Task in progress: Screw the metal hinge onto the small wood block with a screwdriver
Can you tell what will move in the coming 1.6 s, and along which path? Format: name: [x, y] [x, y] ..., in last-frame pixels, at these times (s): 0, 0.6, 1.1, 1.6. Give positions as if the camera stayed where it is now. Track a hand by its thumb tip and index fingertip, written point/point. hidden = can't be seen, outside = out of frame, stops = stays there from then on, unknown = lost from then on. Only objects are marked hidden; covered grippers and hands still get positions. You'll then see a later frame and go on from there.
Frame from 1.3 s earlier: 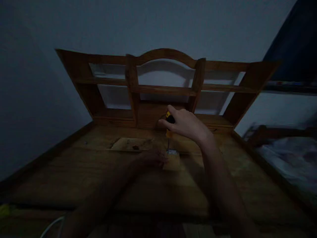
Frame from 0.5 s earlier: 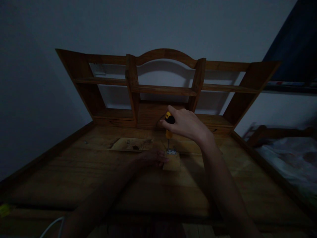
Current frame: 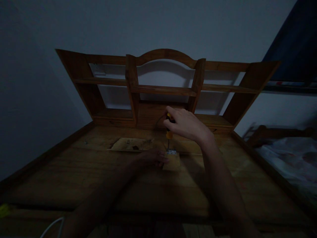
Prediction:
right hand: [165, 120]/[168, 118] [164, 118]/[168, 116] [166, 118]/[167, 116] [168, 113]/[164, 118]

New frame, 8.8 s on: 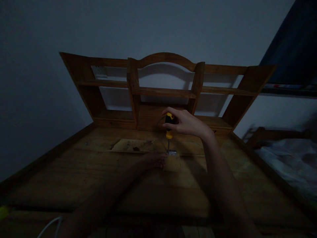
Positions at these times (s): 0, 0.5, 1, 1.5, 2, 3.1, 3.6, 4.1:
yellow and black screwdriver: [169, 131] [190, 104] [193, 104] [200, 85] [208, 174] [208, 178] [208, 179] [222, 176]
right hand: [166, 126]/[163, 116] [192, 98]/[195, 85] [194, 98]/[196, 85] [206, 86]/[219, 89] [198, 178]/[201, 181] [199, 183]/[204, 193] [198, 183]/[204, 194] [214, 176]/[213, 187]

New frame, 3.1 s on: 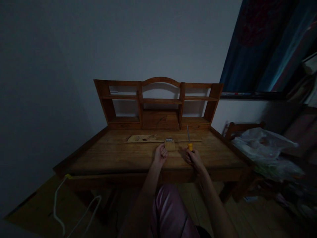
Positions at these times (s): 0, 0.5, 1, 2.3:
yellow and black screwdriver: [190, 146] [190, 146] [198, 145] [198, 146]
left hand: [164, 144]/[159, 152] [170, 142]/[166, 150] [225, 182]/[227, 168] outside
right hand: [185, 149]/[189, 155] [185, 149]/[189, 155] [194, 146]/[194, 152] [195, 146]/[198, 152]

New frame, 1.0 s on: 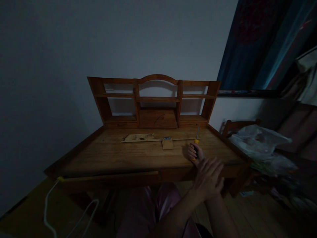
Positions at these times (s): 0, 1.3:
left hand: [224, 179]/[225, 165] outside

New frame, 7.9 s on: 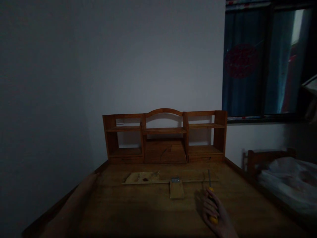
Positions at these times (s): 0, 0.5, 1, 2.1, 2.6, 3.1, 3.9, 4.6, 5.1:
yellow and black screwdriver: [211, 195] [210, 193] [195, 170] [193, 178] [191, 179] [190, 180] stops
right hand: [209, 191]/[211, 198] [208, 194]/[210, 200] [190, 174]/[193, 182] [187, 180]/[184, 182] [185, 182]/[188, 184] [184, 185]/[184, 184] stops

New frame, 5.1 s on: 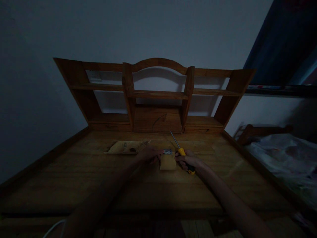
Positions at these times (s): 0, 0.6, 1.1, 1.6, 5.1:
yellow and black screwdriver: [183, 155] [183, 154] [183, 154] [184, 154] [176, 132]
left hand: [166, 150]/[160, 159] [166, 151]/[159, 161] [166, 151]/[157, 159] [166, 151]/[161, 159] [167, 151]/[166, 157]

